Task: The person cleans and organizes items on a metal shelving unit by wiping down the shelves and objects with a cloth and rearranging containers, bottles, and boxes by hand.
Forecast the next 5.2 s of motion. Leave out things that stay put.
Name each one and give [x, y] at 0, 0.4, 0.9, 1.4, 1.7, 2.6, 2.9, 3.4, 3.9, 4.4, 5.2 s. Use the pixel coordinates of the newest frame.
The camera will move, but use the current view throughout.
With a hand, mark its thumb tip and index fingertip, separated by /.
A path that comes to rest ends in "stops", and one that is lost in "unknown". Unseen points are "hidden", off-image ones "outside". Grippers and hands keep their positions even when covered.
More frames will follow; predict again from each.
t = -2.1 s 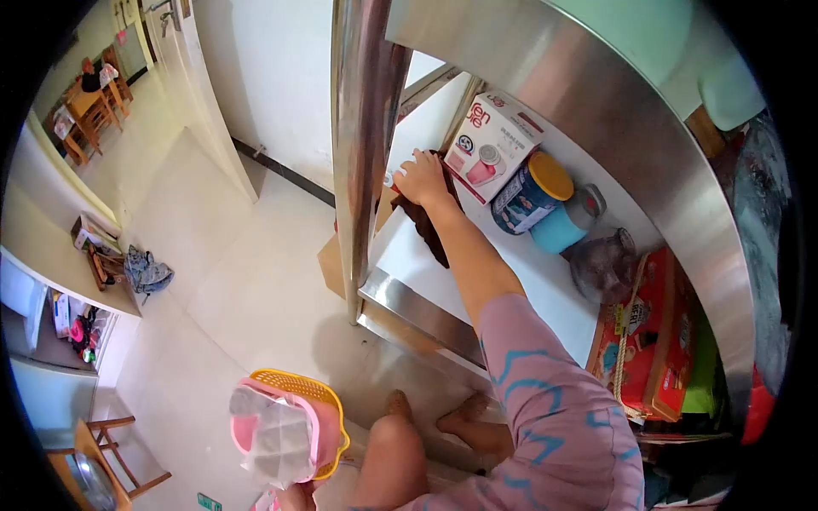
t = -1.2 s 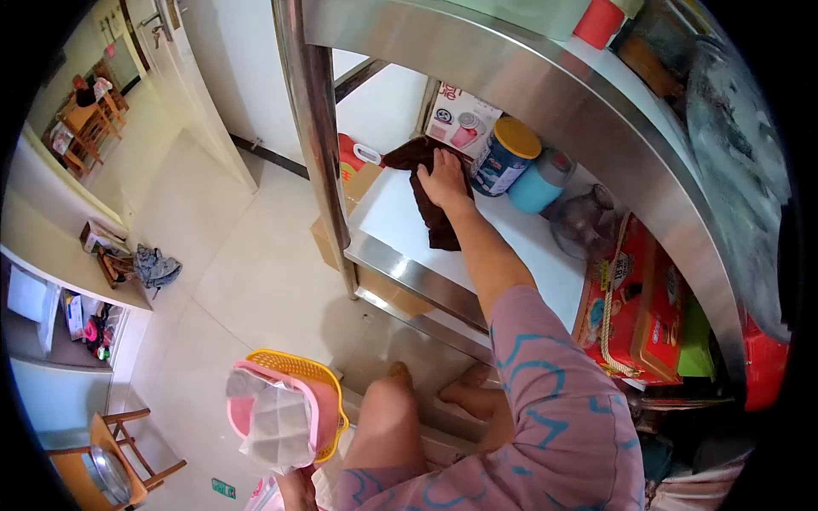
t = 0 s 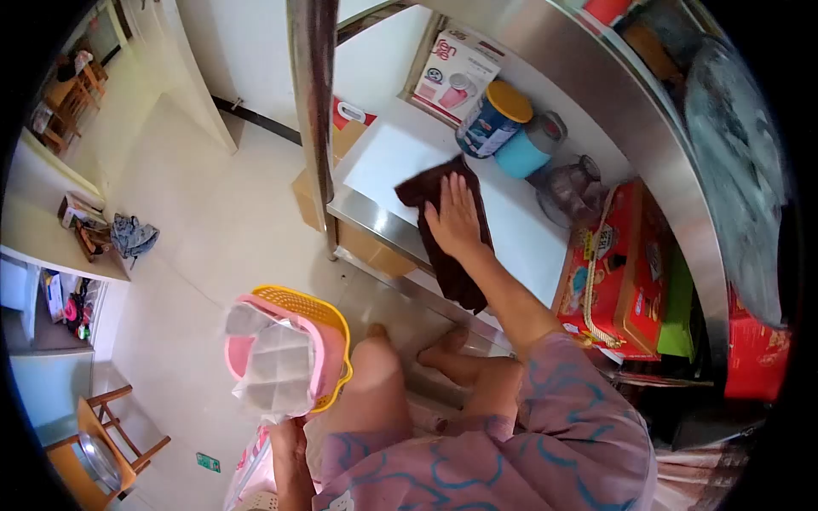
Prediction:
dark brown cloth: [447, 227] [408, 149] [395, 192] [457, 256] [448, 205] [464, 207] [468, 211] [468, 209] [473, 224] [488, 241] [487, 238]
stacked pink and yellow baskets with clear tray: [286, 353] [284, 347] [290, 355] [320, 358] [340, 336] [266, 367] [254, 428] [284, 493] [259, 468] stops
blue can with yellow lid: [493, 120] [493, 120] [493, 120] [493, 120] [493, 120] [493, 120] [493, 120] [493, 120] [493, 120] [493, 120] [464, 132]
left hand: [279, 393]/[282, 381] [277, 389]/[279, 379] [283, 394]/[287, 383] [307, 397]/[311, 385] [316, 381]/[316, 365] [265, 404]/[275, 394] [252, 459]/[254, 446] [277, 510]/[282, 500] outside [506, 198]/[493, 149] [485, 139]/[467, 98]
right hand: [428, 202]/[449, 177] [372, 113]/[386, 93] [334, 177]/[334, 152] [444, 253]/[433, 228] [422, 184]/[427, 157] [449, 196]/[462, 172] [455, 202]/[465, 177] [454, 200]/[464, 175] [458, 207]/[465, 185] [469, 229]/[470, 204] [468, 230]/[462, 209]

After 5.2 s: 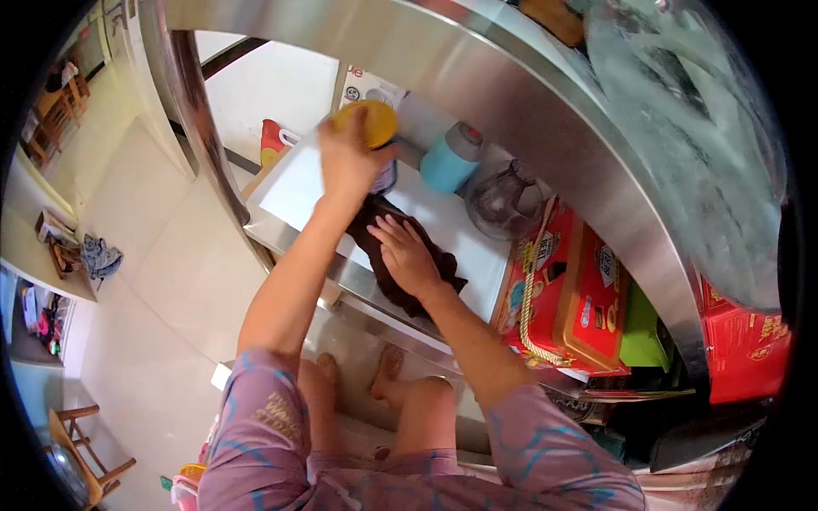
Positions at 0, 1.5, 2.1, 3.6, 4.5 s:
dark brown cloth: [403, 255] [410, 249] [417, 261] [427, 223] [451, 276]
blue can with yellow lid: [371, 146] [425, 121] [409, 142] stops
light blue thermos with grey top: [451, 158] [451, 158] [439, 164] [326, 247] [315, 188]
left hand: [389, 150]/[365, 110] [436, 137]/[425, 101] [481, 129]/[474, 108] [328, 244]/[333, 224] [325, 161]/[331, 148]
right hand: [382, 248]/[374, 226] [389, 238]/[400, 211] [386, 239]/[397, 217] [427, 180]/[439, 169] [433, 257]/[453, 235]

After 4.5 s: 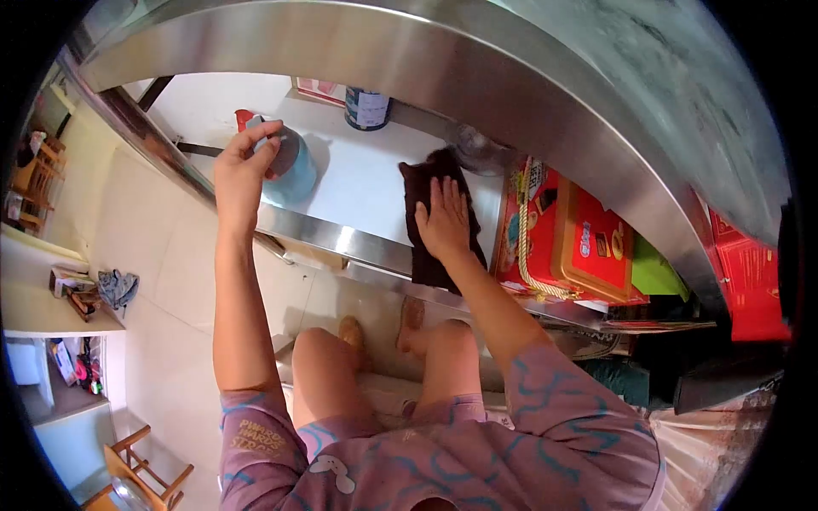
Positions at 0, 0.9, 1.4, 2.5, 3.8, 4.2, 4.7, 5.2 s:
dark brown cloth: [441, 220] [440, 197] [445, 229] [457, 233] stops
blue can with yellow lid: [368, 107] [368, 107] [368, 107] [368, 107] [372, 82] [381, 77] [388, 98] [388, 98]
light blue thermos with grey top: [284, 166] [308, 152] stops
clear glass pitcher: [483, 149] [473, 135] [450, 113] [446, 119] [447, 120] [447, 120] [447, 120] [443, 113]
left hand: [276, 141]/[280, 127] [501, 153]/[508, 144] [485, 149]/[473, 144] [464, 141]/[457, 136] [382, 114]/[350, 100] [387, 117]/[362, 100] [469, 145]/[429, 103] [445, 135]/[406, 88]
right hand: [419, 204]/[436, 178] [429, 224]/[446, 195] [420, 198]/[423, 167] [449, 199]/[480, 188] [447, 202]/[475, 186] stops

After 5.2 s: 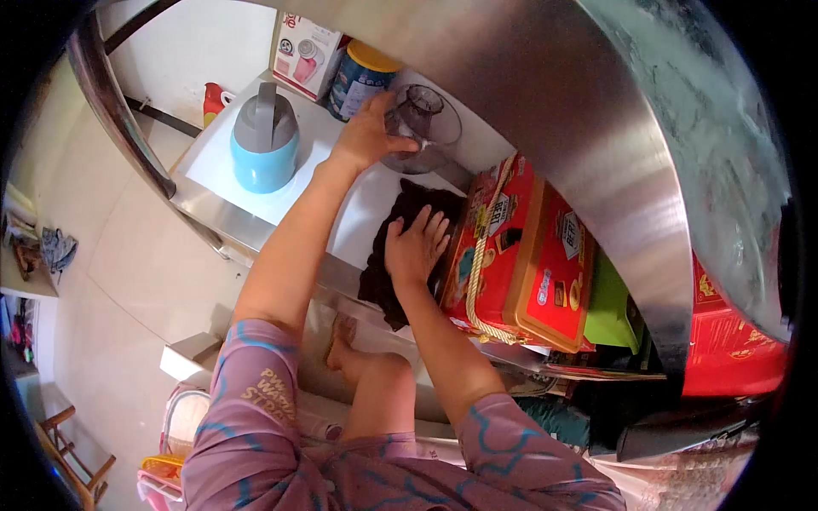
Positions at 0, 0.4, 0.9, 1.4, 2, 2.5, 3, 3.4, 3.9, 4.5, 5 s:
dark brown cloth: [408, 252] [406, 247] [412, 220] [410, 250] [408, 248] [399, 280] [379, 250] [378, 248] outside outside outside
light blue thermos with grey top: [265, 142] [265, 142] [268, 137] [298, 120] [313, 104] [313, 104] [318, 101] [311, 115] [258, 496] outside outside
left hand: [416, 151]/[387, 93] [362, 175]/[370, 150] [286, 166]/[239, 113] [321, 133]/[270, 87] [313, 147]/[259, 108] [272, 341]/[267, 313] [331, 83]/[314, 69] [314, 84]/[314, 81] outside/[260, 489] outside unknown
right hand: [402, 220]/[432, 208] [416, 201]/[440, 189] [426, 189]/[454, 187] [412, 220]/[443, 212] [412, 219]/[441, 209] [425, 227]/[438, 225] [357, 285]/[359, 255] [372, 277]/[366, 258] outside/[301, 495] outside outside

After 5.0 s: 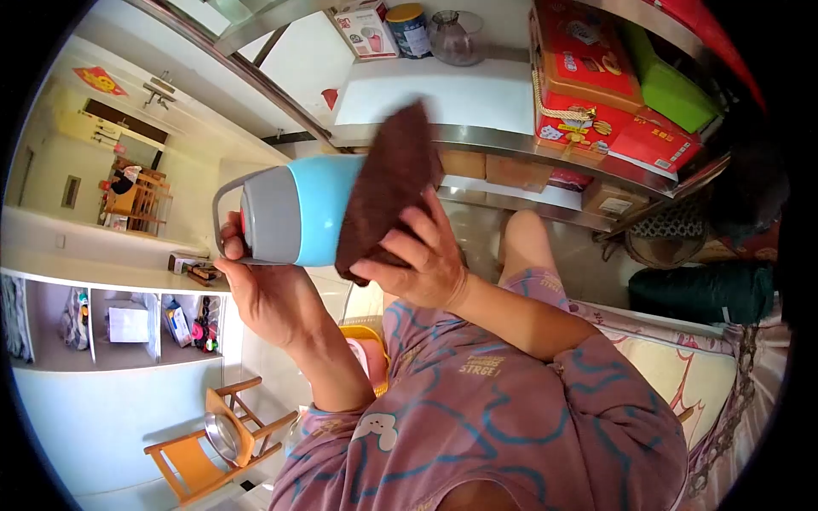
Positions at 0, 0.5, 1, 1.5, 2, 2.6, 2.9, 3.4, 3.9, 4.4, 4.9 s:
dark brown cloth: [387, 189] [424, 224] [452, 220] [426, 243] [415, 216] [444, 204] [448, 257] [471, 179] [485, 165] [537, 189] [502, 130]
light blue thermos with grey top: [300, 211] [333, 242] [372, 226] [375, 224] [377, 218] [371, 203] [369, 201] [410, 204] [450, 251] [351, 101] [355, 60]
left hand: [213, 266]/[230, 246] [218, 257]/[234, 236] [274, 235]/[273, 212] [418, 291]/[333, 220] [420, 281]/[344, 213] [318, 252]/[362, 198] [410, 249]/[352, 210] [432, 262]/[348, 204] [456, 295]/[415, 220] [364, 110]/[328, 114] [376, 69]/[332, 67]
right hand: [371, 270]/[349, 262] [385, 172]/[357, 168] [413, 217]/[388, 169] [399, 208]/[405, 142] [399, 206]/[405, 140] [461, 184]/[422, 159] [454, 203]/[423, 203] [502, 163]/[463, 142] [444, 203]/[446, 193] [577, 134]/[550, 145] [517, 75]/[503, 90]

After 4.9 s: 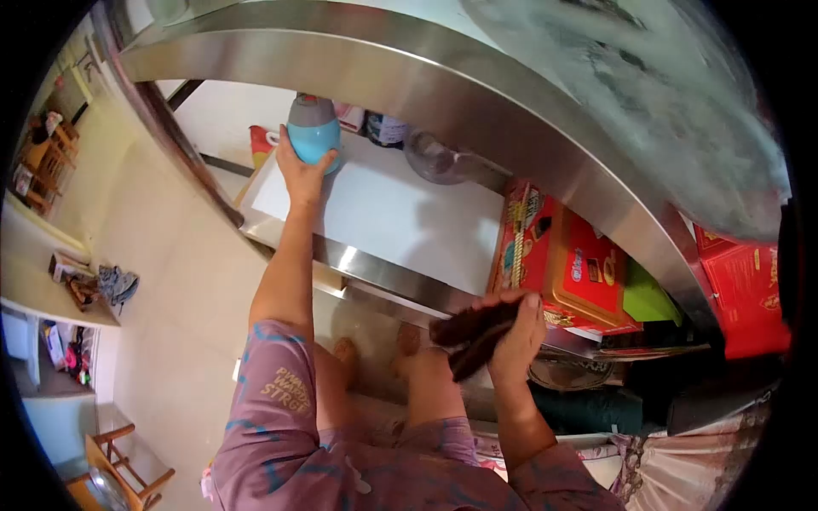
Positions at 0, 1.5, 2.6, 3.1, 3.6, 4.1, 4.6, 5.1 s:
dark brown cloth: [476, 333] [454, 259] stops
light blue thermos with grey top: [313, 132] [325, 144] stops
red cookie box with rope handle: [552, 259] [552, 259] [552, 259] [526, 279] [523, 267] [514, 292] [395, 415] [160, 391]
red box lid with gold rim: [587, 268] [608, 277] [627, 358] [547, 483] outside outside outside outside
left hand: [335, 154]/[280, 128] [569, 302]/[540, 263] [590, 398]/[565, 349] [537, 312]/[506, 289] [527, 321]/[518, 319] [493, 372]/[489, 364] outside [135, 451]/[145, 432]
right hand: [532, 294]/[503, 299] [633, 332]/[617, 314] [636, 378]/[624, 358] [592, 510]/[585, 495] outside outside/[583, 510] [544, 441]/[547, 432] [480, 412]/[478, 400]

